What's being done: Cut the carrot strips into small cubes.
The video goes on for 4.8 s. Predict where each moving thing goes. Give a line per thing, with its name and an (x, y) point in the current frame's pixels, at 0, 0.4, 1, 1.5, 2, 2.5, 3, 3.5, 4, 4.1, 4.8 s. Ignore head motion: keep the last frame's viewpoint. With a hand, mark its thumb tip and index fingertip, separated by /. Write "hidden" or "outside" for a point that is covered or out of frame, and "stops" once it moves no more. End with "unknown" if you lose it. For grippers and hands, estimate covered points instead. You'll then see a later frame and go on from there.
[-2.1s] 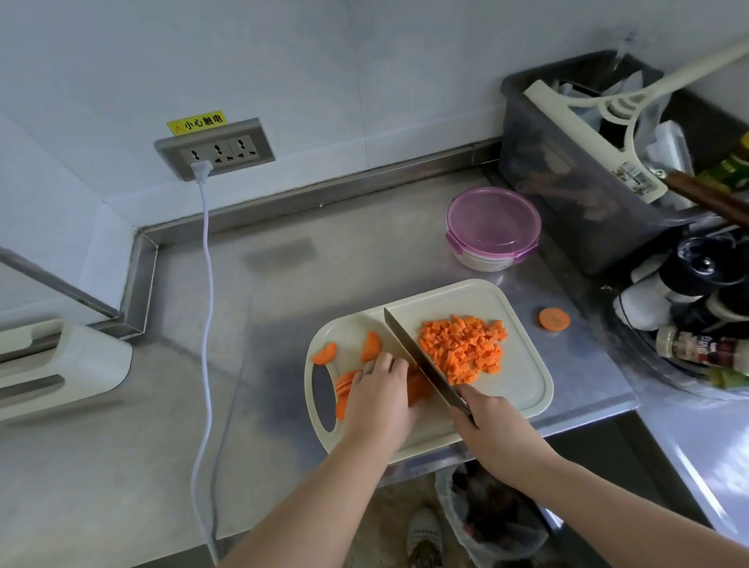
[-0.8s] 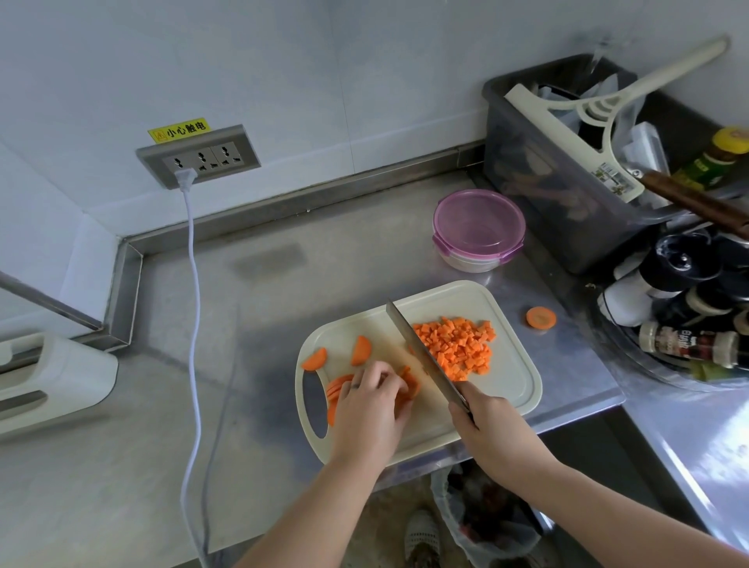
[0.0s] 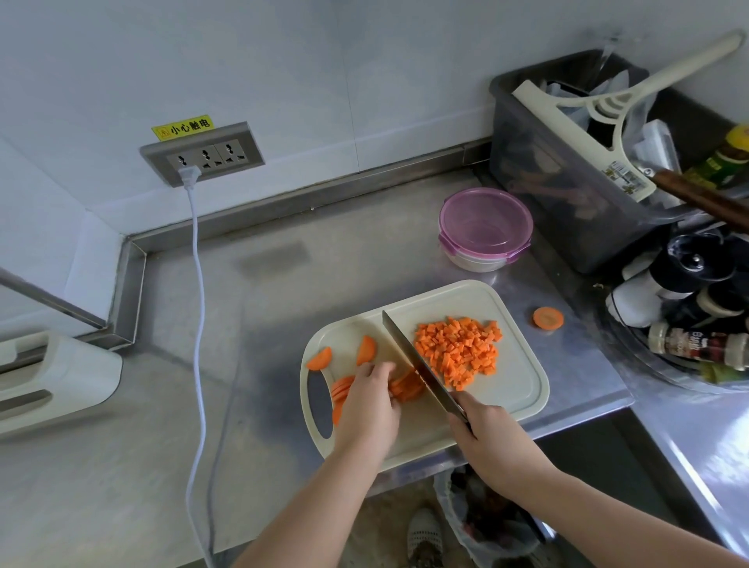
left hand: (389, 389)/(394, 357) (403, 384)/(398, 358) (408, 391)/(401, 364) (399, 388)/(399, 358) (408, 383)/(400, 360) (410, 383)/(400, 358) (382, 375)/(383, 346) (411, 382)/(399, 361) (417, 375)/(402, 359) (416, 376)/(401, 359) (409, 376)/(407, 367)
right hand: (447, 409)/(442, 409) (446, 407)/(443, 407) (445, 407)/(444, 412) (444, 407)/(439, 402) (443, 406)/(439, 408) (443, 394)/(443, 406) (445, 399)/(446, 411) (446, 396)/(445, 405) (445, 398)/(442, 401) (444, 402)/(439, 398) (439, 407)/(431, 394)

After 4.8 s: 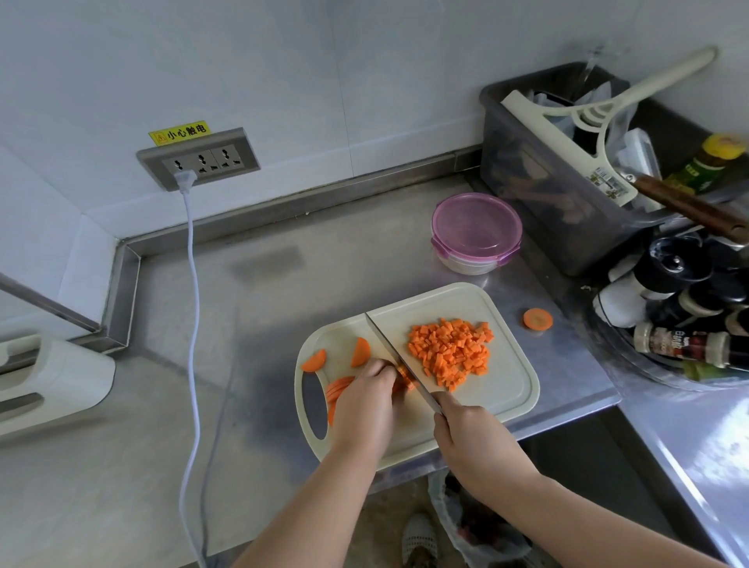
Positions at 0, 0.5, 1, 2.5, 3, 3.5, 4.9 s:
kitchen knife: (414, 379) (412, 379) (423, 369) (404, 381) (421, 371) (423, 365) (452, 363)
left hand: (403, 376)/(401, 367) (391, 383)/(399, 377) (405, 379)/(402, 377) (378, 375)/(377, 377) (386, 373)/(386, 368) (404, 367)/(398, 353) (404, 300)/(432, 294)
right hand: (432, 406)/(424, 393) (442, 424)/(429, 396) (444, 393)/(444, 404) (434, 418)/(418, 396) (441, 395)/(440, 409) (444, 394)/(440, 404) (473, 379)/(463, 365)

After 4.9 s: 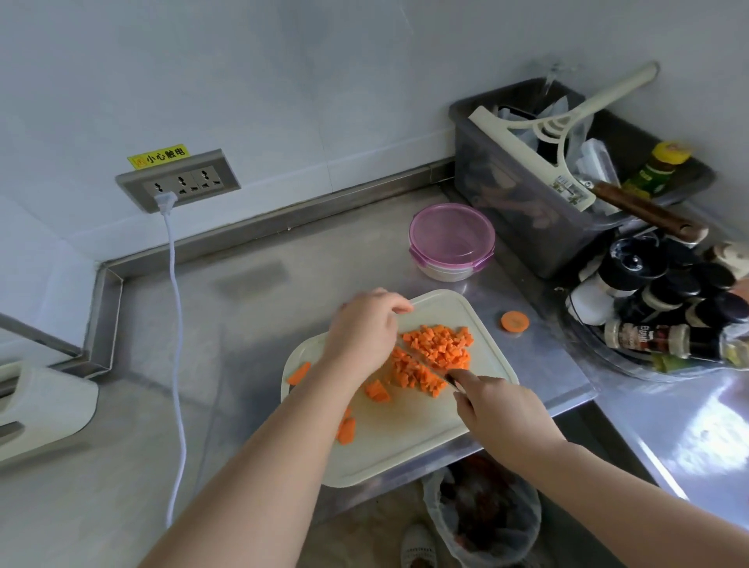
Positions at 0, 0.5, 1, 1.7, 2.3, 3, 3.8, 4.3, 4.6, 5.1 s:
kitchen knife: (433, 368) (389, 390) (386, 394) (386, 395) (408, 380) (442, 359) (420, 324) (405, 320) (419, 319) (414, 326)
half-moon carrot slice: (298, 375) (298, 375) (298, 375) (298, 375) (298, 375) (298, 375) (298, 375) (309, 362) (345, 353) (341, 369)
left hand: (383, 309)/(411, 302) (359, 384)/(357, 379) (362, 383)/(358, 379) (357, 383)/(357, 382) (387, 377)/(377, 372) (365, 322)/(395, 319) (302, 365)/(300, 352) (315, 361)/(309, 356) (347, 355)/(340, 353) (332, 371)/(350, 357)
right hand: (453, 382)/(445, 369) (409, 414)/(406, 425) (404, 420)/(399, 422) (410, 444)/(401, 427) (428, 404)/(426, 423) (463, 366)/(456, 353) (437, 344)/(438, 357) (425, 341)/(417, 348) (436, 340)/(435, 353) (430, 346)/(430, 360)

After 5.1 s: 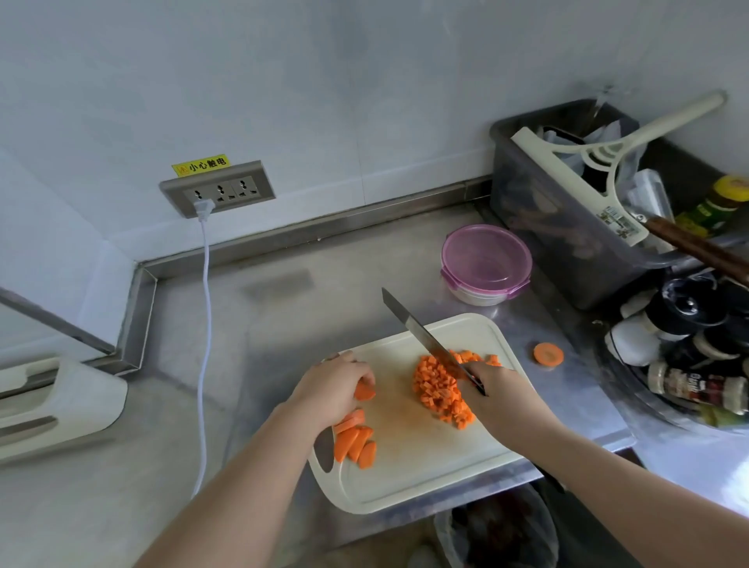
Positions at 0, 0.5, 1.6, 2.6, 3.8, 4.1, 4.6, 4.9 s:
kitchen knife: (444, 354) (431, 365) (432, 373) (432, 373) (435, 385) (419, 400) (415, 404) (412, 406)
stack of carrot slices: (351, 419) (353, 416) (352, 414) (349, 411) (395, 402) (397, 403) (400, 411) (401, 412)
left hand: (355, 390)/(374, 377) (357, 418)/(358, 408) (353, 417)/(346, 422) (348, 406)/(358, 387) (397, 392)/(389, 381) (402, 392)/(393, 400) (393, 403)/(396, 409) (359, 390)/(364, 363)
right hand: (459, 376)/(458, 391) (447, 387)/(452, 408) (450, 395)/(456, 418) (451, 396)/(459, 419) (451, 409)/(455, 431) (437, 428)/(440, 446) (425, 429)/(421, 436) (418, 432)/(416, 431)

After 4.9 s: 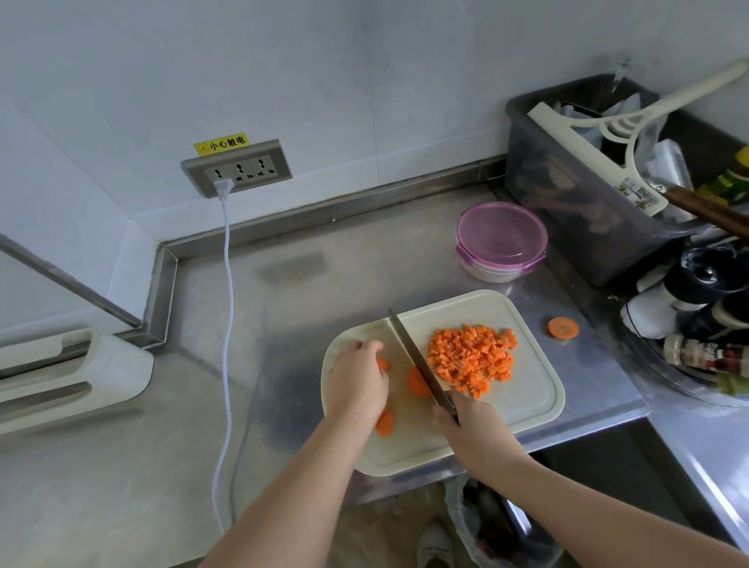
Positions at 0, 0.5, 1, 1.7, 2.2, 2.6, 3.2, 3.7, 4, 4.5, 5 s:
kitchen knife: (428, 376) (428, 375) (421, 367) (416, 359) (415, 367) (414, 367) (420, 362) (414, 371) (416, 373) (418, 363) (412, 371)
half-moon carrot slice: (382, 364) (386, 356) (404, 366) hidden hidden hidden hidden hidden hidden hidden hidden
half-moon carrot slice: (383, 367) (387, 359) (406, 368) hidden hidden hidden hidden hidden hidden hidden hidden
stack of carrot slices: (418, 382) (418, 382) (412, 373) (412, 371) (411, 371) (407, 371) stops
left hand: (377, 361)/(380, 336) (390, 367)/(389, 348) (399, 367)/(402, 358) (402, 378)/(405, 365) (407, 377)/(413, 368) (405, 370)/(405, 363) (405, 373)/(405, 365) (408, 371)/(407, 365) (406, 369)/(403, 361) (403, 369)/(404, 368) (407, 372)/(408, 370)
right hand: (434, 399)/(432, 400) (434, 399)/(433, 401) (430, 386)/(427, 400) (436, 380)/(428, 379) (437, 394)/(427, 383) (442, 401)/(433, 396) (440, 389)/(430, 390) (440, 399)/(429, 389) (441, 410)/(431, 385) (438, 390)/(430, 399) (435, 399)/(426, 397)

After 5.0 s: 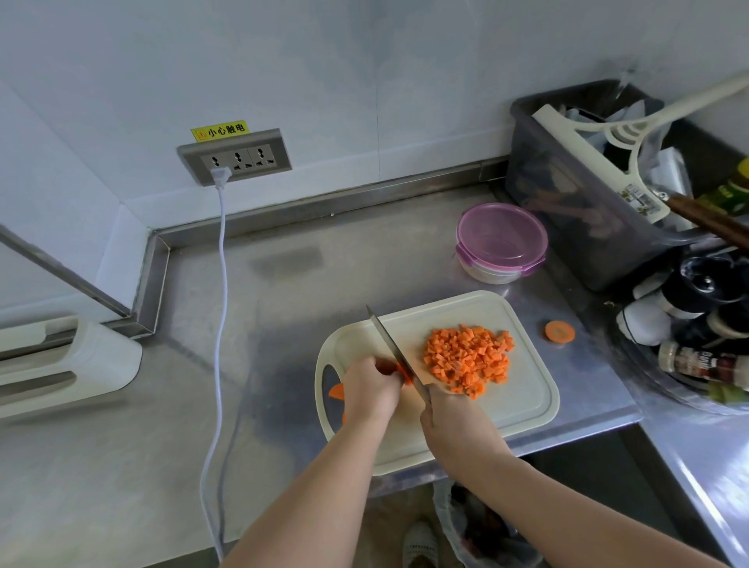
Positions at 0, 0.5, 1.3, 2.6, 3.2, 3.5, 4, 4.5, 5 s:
kitchen knife: (408, 370) (407, 371) (411, 369) (407, 371) (411, 406) (440, 436) (446, 437) (484, 442) (526, 367)
stack of carrot slices: (401, 374) (396, 370) (400, 373) (396, 375) (423, 408) (430, 423) (430, 420) (420, 423) (421, 426)
left hand: (403, 371)/(404, 369) (399, 368)/(398, 365) (399, 372)/(404, 374) (394, 372)/(398, 371) (335, 304)/(345, 296) (448, 431)/(447, 401) (445, 425)/(447, 413) (426, 418)/(429, 412) (412, 343)/(432, 331)
right hand: (431, 399)/(421, 397) (432, 406)/(422, 397) (429, 398)/(423, 406) (429, 401)/(420, 402) (455, 431)/(436, 399) (494, 475)/(464, 434) (512, 458)/(480, 437) (543, 449)/(506, 427) (585, 423)/(563, 383)

